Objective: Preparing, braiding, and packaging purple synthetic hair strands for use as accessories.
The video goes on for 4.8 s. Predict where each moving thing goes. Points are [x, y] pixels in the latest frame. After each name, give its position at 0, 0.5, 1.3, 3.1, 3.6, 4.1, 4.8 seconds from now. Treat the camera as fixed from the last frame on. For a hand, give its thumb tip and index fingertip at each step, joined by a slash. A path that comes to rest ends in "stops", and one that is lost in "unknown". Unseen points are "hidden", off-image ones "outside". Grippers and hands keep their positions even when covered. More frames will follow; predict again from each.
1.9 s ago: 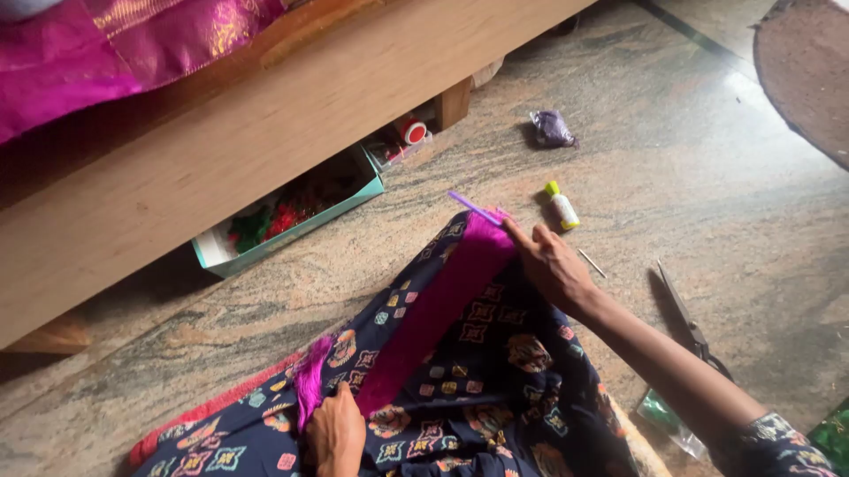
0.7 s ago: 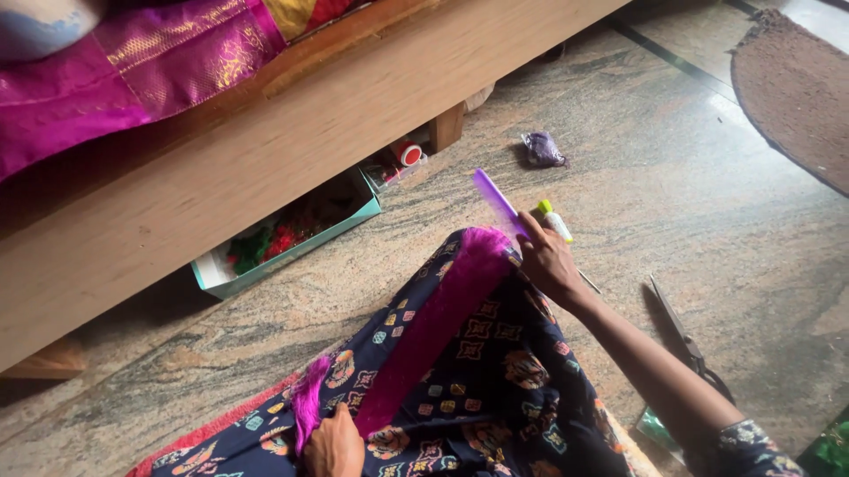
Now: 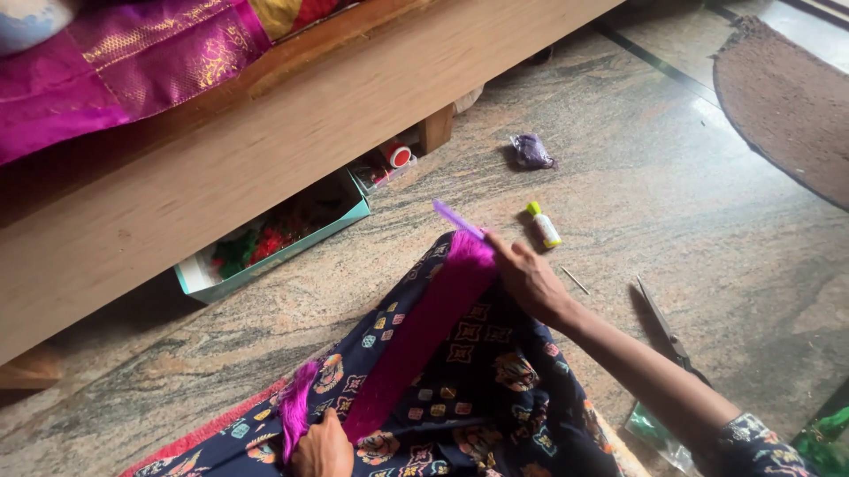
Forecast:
purple plastic comb: [466, 225] [476, 217] [509, 207] [439, 308] [469, 264] [473, 272] [469, 288]
left hand: [335, 433]/[331, 420] [337, 436]/[330, 416] [335, 423]/[335, 416] [322, 427]/[323, 425] stops
right hand: [504, 260]/[490, 233] [508, 255]/[499, 231] [525, 244]/[520, 210] [502, 324]/[469, 296] [502, 306]/[483, 276] [511, 302]/[496, 275] [521, 305]/[508, 284]

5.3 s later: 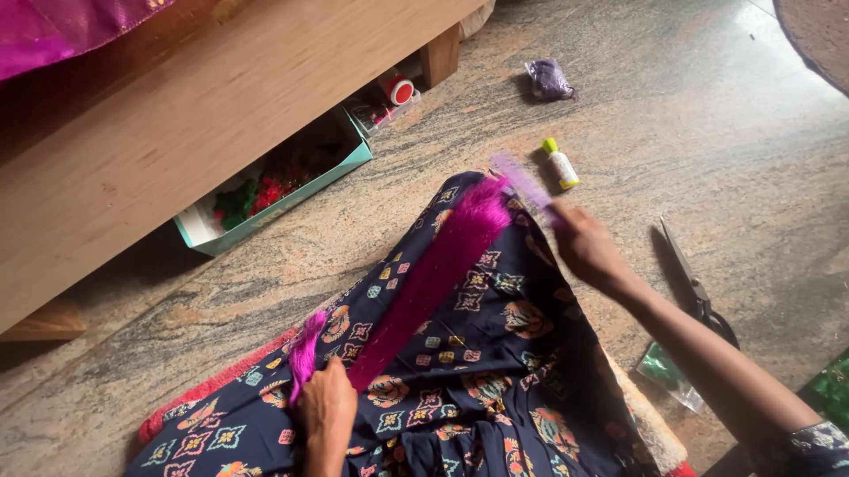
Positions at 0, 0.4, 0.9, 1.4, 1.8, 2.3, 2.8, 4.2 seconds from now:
purple plastic comb: [531, 189] [504, 267] outside stops
thick bundle of magenta synthetic hair: [414, 302] [361, 321] [276, 311] [150, 284] [211, 221] [197, 256] [144, 254] [70, 349]
left hand: [336, 378]/[336, 371] [266, 335]/[266, 331] [150, 222]/[153, 203] [32, 227]/[27, 211] [264, 328]/[270, 307] [170, 319]/[205, 302] outside/[114, 122] outside/[98, 164]
right hand: [557, 227]/[546, 205] [543, 291]/[524, 273] [215, 279]/[176, 244] [236, 298]/[266, 322] [158, 193]/[202, 228] [113, 185]/[161, 200] [178, 280]/[204, 312] [141, 282]/[106, 249]

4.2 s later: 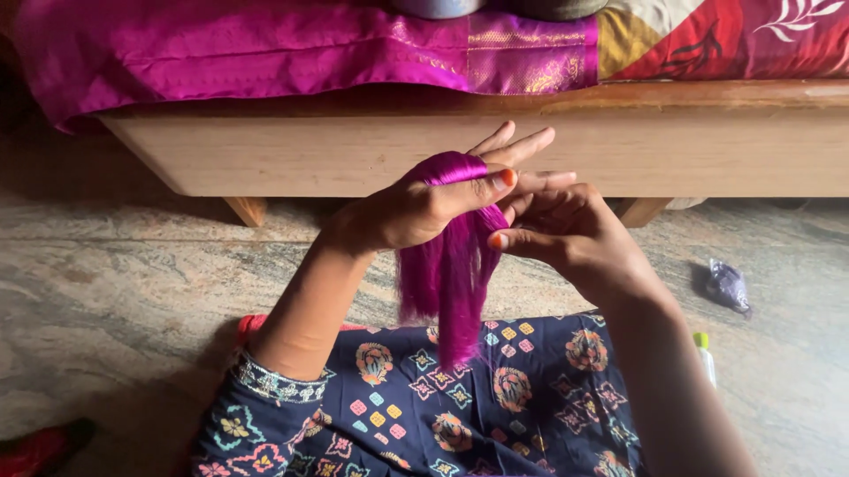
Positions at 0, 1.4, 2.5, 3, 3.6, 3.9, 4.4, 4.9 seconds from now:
thick bundle of magenta synthetic hair: [448, 245] [440, 218] [429, 217] [412, 204] [394, 203] [427, 210] [354, 205] [388, 213]
thin lock of magenta synthetic hair: hidden hidden hidden hidden hidden hidden [441, 251] [439, 289]
left hand: [508, 183]/[556, 177] [464, 140]/[495, 136] [444, 133]/[479, 152] [414, 98]/[456, 129] [458, 158]/[477, 177] [489, 176]/[492, 183] [363, 130]/[386, 148] [423, 147]/[434, 168]
right hand: [497, 238]/[489, 209] [471, 208]/[475, 204] [464, 210]/[460, 207] [476, 330]/[451, 333] [522, 329]/[520, 326] [472, 238]/[453, 227] [479, 297]/[467, 302] [486, 317]/[478, 310]

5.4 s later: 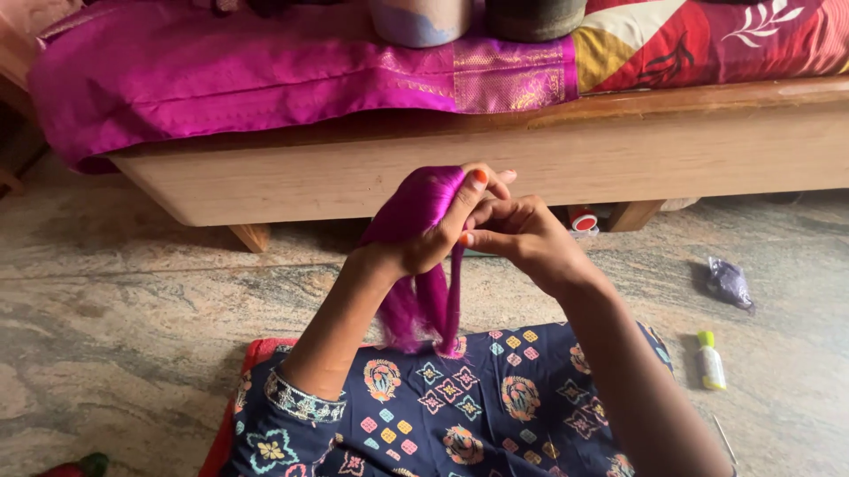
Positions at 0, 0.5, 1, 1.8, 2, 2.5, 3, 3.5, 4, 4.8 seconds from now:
thick bundle of magenta synthetic hair: [417, 223] [414, 207] [419, 204] [417, 198] [417, 197] [411, 194] [378, 189] [431, 235] [355, 200] [364, 213]
thin lock of magenta synthetic hair: [455, 272] [480, 253] [485, 251] [491, 224] [493, 218] [485, 208] [453, 257] [450, 248] [446, 239] [440, 282]
left hand: [485, 176]/[499, 196] [480, 150]/[506, 182] [479, 148]/[506, 175] [456, 140]/[497, 158] [456, 139]/[495, 154] [447, 134]/[487, 163] [426, 119]/[464, 159] [496, 184]/[502, 186] [367, 126]/[393, 136] [370, 141]/[398, 154]
right hand: [466, 240]/[456, 232] [479, 233]/[470, 228] [483, 232]/[479, 226] [486, 229]/[477, 231] [489, 227]/[476, 227] [504, 243]/[488, 247] [511, 389]/[501, 388] [479, 256]/[466, 240] [486, 282]/[476, 287] [495, 347]/[490, 347]

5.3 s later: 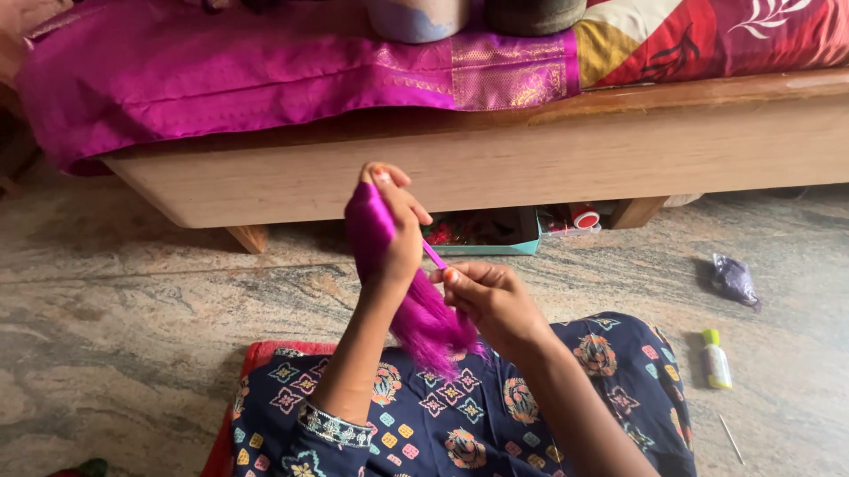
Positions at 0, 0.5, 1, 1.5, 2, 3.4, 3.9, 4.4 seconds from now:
thick bundle of magenta synthetic hair: [375, 238] [343, 229] [344, 227] [410, 244] [384, 242] hidden hidden [498, 307]
thin lock of magenta synthetic hair: [435, 258] [429, 264] [449, 276] [451, 301] [446, 251] [788, 276] outside [794, 391]
left hand: [385, 170]/[411, 185] [347, 166]/[369, 181] [344, 158]/[367, 172] [445, 179]/[453, 193] [400, 172]/[423, 187] unknown
right hand: [447, 271]/[434, 284] [466, 297]/[457, 304] [511, 327]/[504, 335] [482, 265]/[472, 247] [446, 261]/[433, 277] [833, 265]/[840, 270] outside [735, 398]/[740, 401]

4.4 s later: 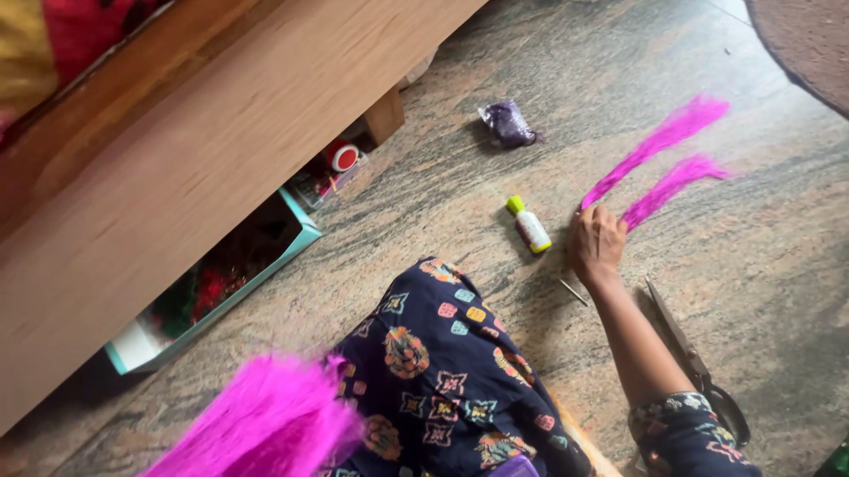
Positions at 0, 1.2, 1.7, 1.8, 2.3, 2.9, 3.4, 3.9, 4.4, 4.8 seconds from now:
thick bundle of magenta synthetic hair: [265, 424] outside outside outside outside outside outside outside outside outside
thin lock of magenta synthetic hair: [617, 179] [525, 343] stops
left hand: outside/[99, 427] outside outside outside outside outside outside outside outside outside
right hand: [580, 220]/[586, 217] outside outside outside outside outside outside [278, 445]/[271, 464] [413, 355]/[412, 369] outside

